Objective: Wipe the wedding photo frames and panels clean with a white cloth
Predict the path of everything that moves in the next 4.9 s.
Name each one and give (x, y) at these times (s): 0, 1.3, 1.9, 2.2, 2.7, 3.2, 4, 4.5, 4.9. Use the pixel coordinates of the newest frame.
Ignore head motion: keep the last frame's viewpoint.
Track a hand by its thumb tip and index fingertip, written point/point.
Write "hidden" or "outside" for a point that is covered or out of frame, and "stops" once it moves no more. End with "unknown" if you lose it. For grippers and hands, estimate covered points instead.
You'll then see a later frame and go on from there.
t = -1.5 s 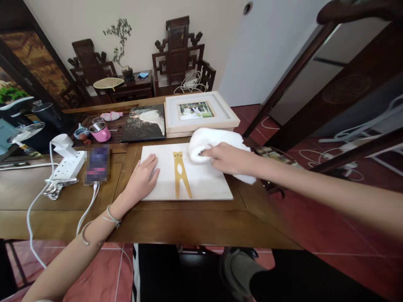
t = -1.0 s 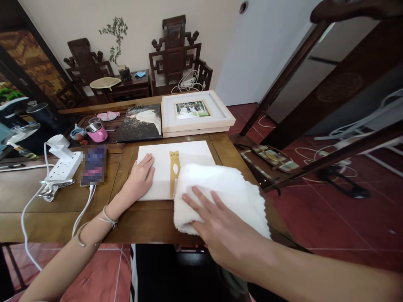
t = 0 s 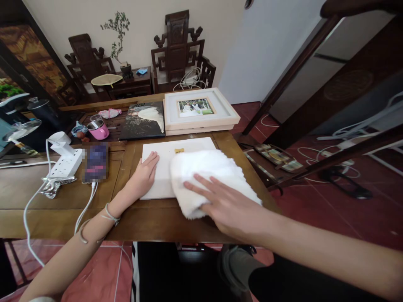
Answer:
white cleaning cloth: (211, 178) (193, 183) (182, 160) (192, 170) (167, 154) (190, 152) (227, 163) (201, 151) (179, 187)
left hand: (154, 167)/(162, 158) (155, 167)/(161, 158) (154, 160)/(157, 151) (154, 166)/(160, 158) (145, 152)/(148, 141) (156, 167)/(160, 157) (157, 167)/(159, 157) (157, 165)/(159, 156) (146, 154)/(153, 152)
right hand: (211, 209)/(197, 208) (185, 227)/(169, 213) (181, 192)/(164, 182) (191, 200)/(172, 194) (164, 180)/(153, 180) (192, 173)/(175, 174) (228, 191)/(204, 185) (191, 171)/(175, 164) (181, 227)/(164, 221)

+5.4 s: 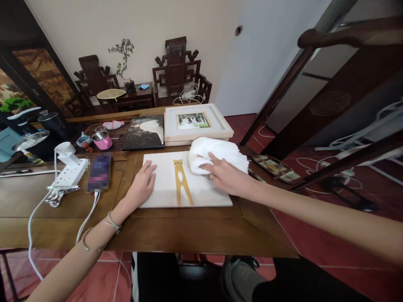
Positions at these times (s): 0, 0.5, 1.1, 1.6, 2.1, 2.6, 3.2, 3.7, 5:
white cleaning cloth: (217, 156) (209, 173) (203, 167) (176, 173) (269, 65) (223, 173) (202, 169) (202, 174) (235, 176)
white wedding couple photo panel: (185, 179) (183, 180) (180, 177) (179, 182) (208, 138) (175, 183) (167, 179) (165, 177) (141, 179)
left hand: (155, 175)/(158, 167) (143, 161)/(142, 155) (125, 153)/(138, 152) (121, 152)/(135, 150) (168, 191)/(170, 174) (148, 163)/(151, 158) (146, 160)/(148, 159) (146, 160)/(149, 159) (120, 164)/(124, 164)
right hand: (216, 175)/(197, 169) (229, 204)/(205, 208) (209, 194)/(197, 196) (185, 205)/(178, 210) (223, 114)/(235, 103) (198, 158)/(200, 151) (187, 159)/(185, 162) (187, 158)/(184, 159) (241, 168)/(243, 169)

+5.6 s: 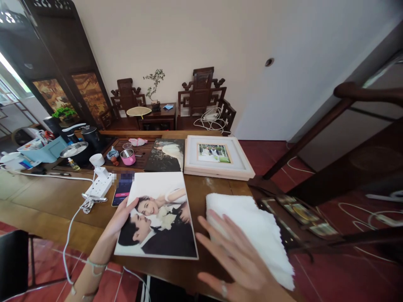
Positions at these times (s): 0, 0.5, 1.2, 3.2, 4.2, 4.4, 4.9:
white cleaning cloth: (251, 232) (251, 232) (251, 232) (251, 232) (239, 228) (233, 225) (242, 234)
white wedding couple photo panel: (157, 211) (157, 181) (165, 143) hidden (166, 154) stops
dark bride photo panel: (166, 155) (166, 155) (164, 163) (161, 214) (159, 225) stops
left hand: (141, 197)/(141, 194) (135, 172)/(143, 173) (153, 165)/(154, 166) (145, 254)/(134, 250) (141, 279)/(128, 266) (141, 283)/(128, 270) (140, 279)/(129, 270)
right hand: (202, 261)/(195, 237) (179, 197)/(161, 188) (195, 162)/(173, 145) unknown

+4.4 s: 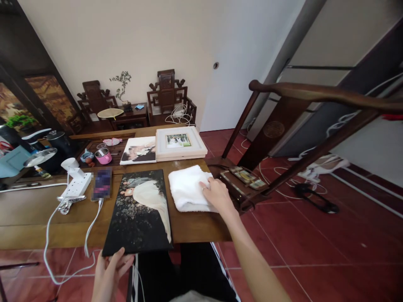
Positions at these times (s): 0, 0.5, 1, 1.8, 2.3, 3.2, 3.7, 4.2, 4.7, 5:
white cleaning cloth: (191, 189) (193, 190) (192, 191) (192, 188) (198, 188) (197, 185) (197, 182) (196, 182) (194, 183) (194, 186)
left hand: (126, 252)/(114, 248) (125, 250)/(115, 248) (126, 249)/(117, 244) (125, 232)/(113, 236) (188, 179)/(191, 180) (197, 179)/(194, 176) (198, 174)/(192, 174) (198, 168)/(196, 171) (196, 180)/(192, 169) (192, 189)/(187, 173)
right hand: (202, 183)/(205, 183) (208, 186)/(217, 196) (212, 196)/(211, 205) (211, 185)/(216, 178) (211, 181)/(215, 176) (203, 170)/(208, 168) (209, 173)/(208, 179) (215, 188)/(221, 201) (203, 184)/(198, 172) (200, 183)/(199, 171)

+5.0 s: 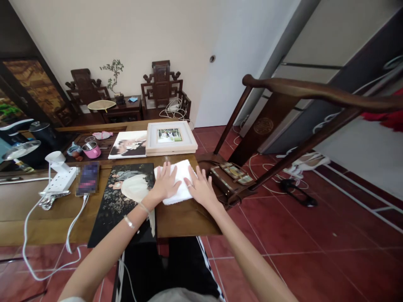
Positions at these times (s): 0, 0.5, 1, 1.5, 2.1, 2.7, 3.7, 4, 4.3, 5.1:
white cleaning cloth: (179, 182) (179, 180) (182, 185) (184, 188) (190, 176) (188, 181) (188, 180) stops
dark bride photo panel: (126, 201) (126, 201) (126, 201) (130, 206) (132, 222) (154, 194) (151, 194) (150, 197) (149, 196) (155, 200)
left hand: (180, 185)/(176, 170) (167, 203)/(173, 194) (162, 219)/(163, 207) (128, 234)/(125, 241) (108, 243)/(96, 259) (123, 193)/(117, 193) (123, 194)/(116, 192) (125, 192)/(118, 193) (126, 190)/(117, 193) (129, 194)/(119, 195)
right hand: (187, 179)/(187, 167) (179, 208)/(174, 203) (182, 202)/(176, 208) (189, 202)/(181, 208) (197, 191)/(189, 196) (192, 199)/(182, 200) (193, 199)/(179, 197) (193, 199)/(184, 202) (193, 198)/(182, 200) (193, 195)/(189, 204)

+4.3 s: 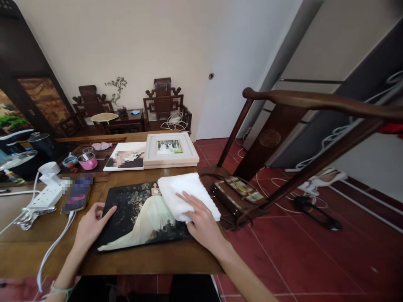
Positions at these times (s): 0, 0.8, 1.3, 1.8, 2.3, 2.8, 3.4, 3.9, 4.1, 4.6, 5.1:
white cleaning cloth: (187, 195) (187, 195) (187, 199) (185, 200) (181, 201) (179, 203) (167, 207) (173, 190) (171, 210) (174, 186) (171, 215)
left hand: (117, 207)/(107, 210) (119, 213)/(109, 213) (119, 214)/(108, 213) (123, 220)/(115, 207) (121, 224)/(112, 208) (121, 223)/(111, 203) (122, 216)/(124, 201) (123, 217)/(124, 202) unknown
right hand: (196, 220)/(182, 222) (195, 217)/(191, 228) (196, 222)/(187, 232) (189, 219)/(187, 231) (187, 220)/(183, 229) (187, 222)/(184, 233) (168, 228)/(168, 242) (173, 208)/(168, 213) (171, 231)/(172, 246) (176, 202)/(169, 204) (172, 239)/(173, 254)

